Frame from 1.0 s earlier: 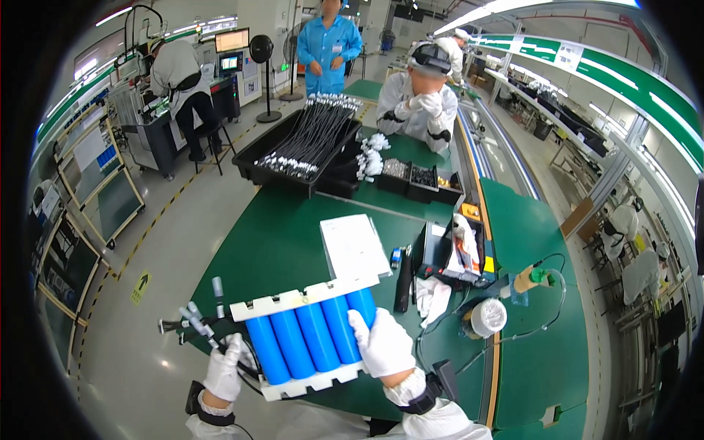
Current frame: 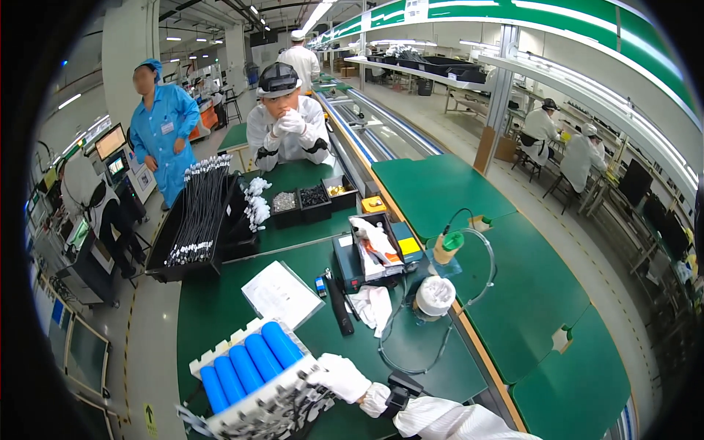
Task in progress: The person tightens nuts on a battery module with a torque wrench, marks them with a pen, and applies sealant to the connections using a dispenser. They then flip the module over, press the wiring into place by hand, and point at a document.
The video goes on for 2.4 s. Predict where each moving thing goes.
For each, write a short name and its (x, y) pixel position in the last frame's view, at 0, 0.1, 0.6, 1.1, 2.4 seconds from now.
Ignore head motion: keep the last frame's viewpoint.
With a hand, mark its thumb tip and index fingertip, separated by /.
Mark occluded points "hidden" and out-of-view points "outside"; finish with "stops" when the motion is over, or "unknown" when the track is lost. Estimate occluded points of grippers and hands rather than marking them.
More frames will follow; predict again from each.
battery module with blue cells and cables: (259, 385) (271, 404) (533, 409) (583, 398) (615, 376)
white document in plastic sleeve: (282, 295) (282, 295) (282, 295) (282, 295) (304, 313)
left hand: (232, 427)/(222, 419) (221, 424)/(226, 421) (485, 404)/(477, 412) (580, 400)/(566, 412) (293, 363)/(294, 354)
right hand: (307, 383)/(314, 375) (306, 382)/(310, 375) (585, 382)/(576, 391) (609, 386)/(608, 382) (561, 399)/(561, 390)

